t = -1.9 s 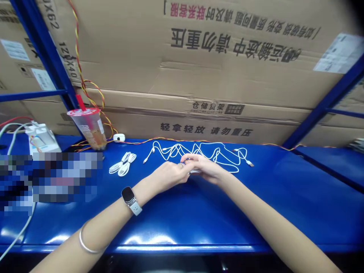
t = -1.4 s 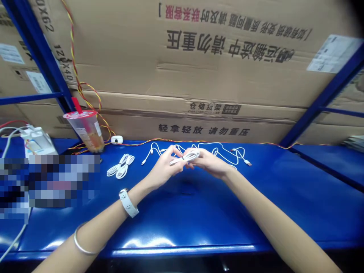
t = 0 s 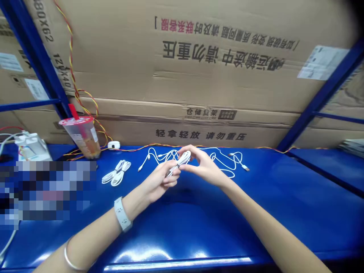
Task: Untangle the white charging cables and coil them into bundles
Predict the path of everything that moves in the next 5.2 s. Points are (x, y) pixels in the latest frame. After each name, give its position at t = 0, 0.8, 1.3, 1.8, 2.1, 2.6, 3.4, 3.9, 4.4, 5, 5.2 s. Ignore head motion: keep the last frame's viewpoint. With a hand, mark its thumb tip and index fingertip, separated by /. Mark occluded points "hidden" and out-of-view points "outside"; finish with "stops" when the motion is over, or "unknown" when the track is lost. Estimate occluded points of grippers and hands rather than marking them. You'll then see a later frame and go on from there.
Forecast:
white charging cable: (179, 164) (180, 162) (180, 167) (169, 154) (133, 153) (129, 167) (128, 169) stops
white charging cable: (213, 158) (213, 158) (213, 158) (213, 158) (213, 158) (213, 158) (174, 159) (169, 164) (170, 163) (168, 165) (159, 160)
black twist tie: (178, 165) (178, 167) (179, 169) (169, 154) hidden hidden hidden hidden hidden hidden hidden
left hand: (180, 161)/(181, 164) (184, 162)/(181, 168) (183, 173)/(178, 172) (168, 158)/(168, 159) (135, 153)/(133, 155) (136, 167)/(131, 164) (159, 151)/(160, 154) (169, 154)/(168, 158) (162, 149)/(156, 150) (175, 157)/(174, 159) (166, 150)/(166, 158)
right hand: (179, 166)/(179, 155) (180, 162)/(179, 162) (181, 171)/(182, 166) (176, 168)/(177, 150) (183, 163)/(182, 154) (185, 168)/(184, 164) (179, 165)/(179, 168) (174, 173)/(175, 161) (186, 183)/(190, 179) (173, 175)/(176, 175) (180, 169)/(179, 166)

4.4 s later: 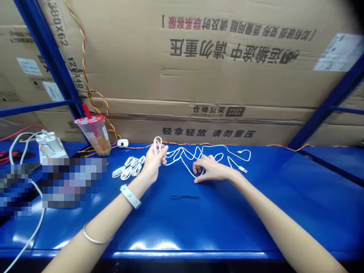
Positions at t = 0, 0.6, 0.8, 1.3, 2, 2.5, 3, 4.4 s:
white charging cable: (179, 159) (177, 161) (169, 156) (180, 161) (170, 155) (179, 161) (183, 168) (188, 165)
left hand: (170, 146)/(164, 147) (182, 154)/(182, 156) (174, 147)/(173, 155) (189, 162)/(185, 158) (175, 151)/(176, 146) (189, 162)/(189, 156) (196, 173)/(192, 158) (195, 170)/(190, 177)
right hand: (193, 179)/(197, 176) (181, 171)/(183, 172) (187, 166)/(186, 163) (191, 155)/(194, 154) (194, 162)/(191, 162) (190, 158)/(191, 159) (188, 167)/(185, 157) (187, 158)/(189, 161)

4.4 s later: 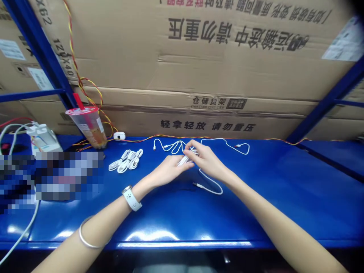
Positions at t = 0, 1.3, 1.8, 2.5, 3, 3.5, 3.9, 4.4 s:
white charging cable: (187, 158) hidden (166, 142) (166, 144) (180, 154) (190, 163) (186, 153) (185, 150)
black twist tie: (182, 187) (180, 181) (182, 181) (187, 154) (182, 156) (187, 167) (183, 154) (183, 152)
right hand: (185, 151)/(187, 155) (190, 190)/(192, 191) (190, 184)/(192, 185) (188, 156)/(190, 159) (182, 156)/(186, 157) (187, 159)/(181, 158) (192, 154)/(188, 159) (183, 155)/(183, 158)

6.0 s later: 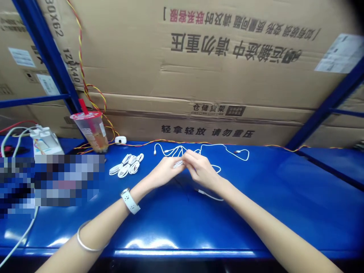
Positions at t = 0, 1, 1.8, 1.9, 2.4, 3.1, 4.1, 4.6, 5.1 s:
white charging cable: (180, 162) (184, 163) (192, 169) (193, 170) (191, 157) (146, 134) (147, 158) (142, 160) hidden
white charging cable: (179, 152) (179, 152) (179, 152) (179, 152) (179, 152) (179, 152) (179, 152) (179, 152) (187, 159)
left hand: (186, 165)/(187, 170) (182, 167)/(178, 167) (184, 165)/(187, 167) (185, 166)/(189, 168) (187, 159)/(184, 158) (152, 134)/(150, 138) (148, 160)/(146, 160) (147, 161)/(141, 158) (157, 156)/(157, 159)
right hand: (186, 162)/(184, 167) (185, 162)/(185, 159) (188, 165)/(189, 159) (188, 166)/(187, 162) (189, 156)/(187, 165) (193, 150)/(192, 147) (201, 157)/(195, 152) (199, 159)/(194, 157) (194, 161)/(191, 164)

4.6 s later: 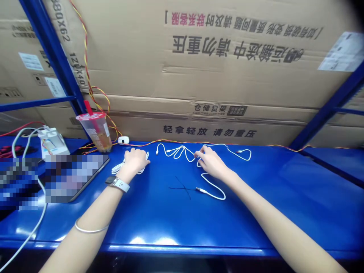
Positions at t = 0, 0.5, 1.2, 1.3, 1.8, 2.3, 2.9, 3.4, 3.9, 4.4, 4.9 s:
white charging cable: (189, 155) (188, 158) (186, 159) (186, 160) (185, 161) (183, 155) (176, 156) (172, 156) (181, 160) (175, 156) (178, 156)
left hand: (149, 161)/(144, 158) (159, 156)/(159, 158) (156, 155)/(160, 154) (155, 154)/(158, 150) (158, 154)/(158, 153) (170, 152)/(169, 154) (178, 146)/(181, 153) (172, 143)/(171, 144) (186, 151)/(185, 151) (184, 147)/(182, 150) (189, 153)/(186, 151)
right hand: (201, 158)/(195, 157) (196, 160)/(193, 164) (195, 162)/(188, 166) (198, 162)/(189, 167) (193, 166)/(190, 169) (191, 160)/(184, 158) (187, 171)/(172, 162) (186, 166)/(182, 158) (192, 153)/(194, 157) (193, 171)/(194, 175) (196, 156)/(195, 158)

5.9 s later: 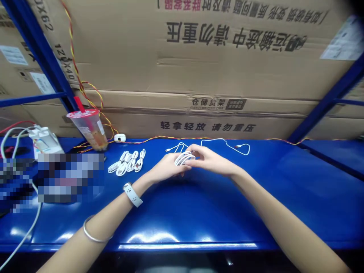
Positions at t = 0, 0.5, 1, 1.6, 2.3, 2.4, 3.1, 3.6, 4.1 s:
white charging cable: (183, 159) (181, 158) (182, 157) (167, 143) (165, 146) (165, 146) (178, 152) (179, 152) (187, 161)
black twist tie: (178, 183) (178, 183) (178, 183) (178, 183) (182, 170) (183, 162) (180, 158) (180, 155) (185, 163)
left hand: (192, 167)/(191, 166) (189, 164)/(192, 164) (188, 164)/(183, 158) (168, 144)/(169, 151) (168, 147)/(167, 152) (169, 147)/(167, 152) (181, 150)/(178, 159) (182, 151)/(179, 160) (190, 160)/(186, 171)
right hand: (186, 161)/(185, 160) (183, 154)/(187, 163) (184, 150)/(185, 158) (178, 171)/(172, 174) (183, 171)/(186, 173) (184, 161)/(185, 164) (179, 157)/(183, 159) (181, 155)/(183, 158) (186, 156)/(183, 160)

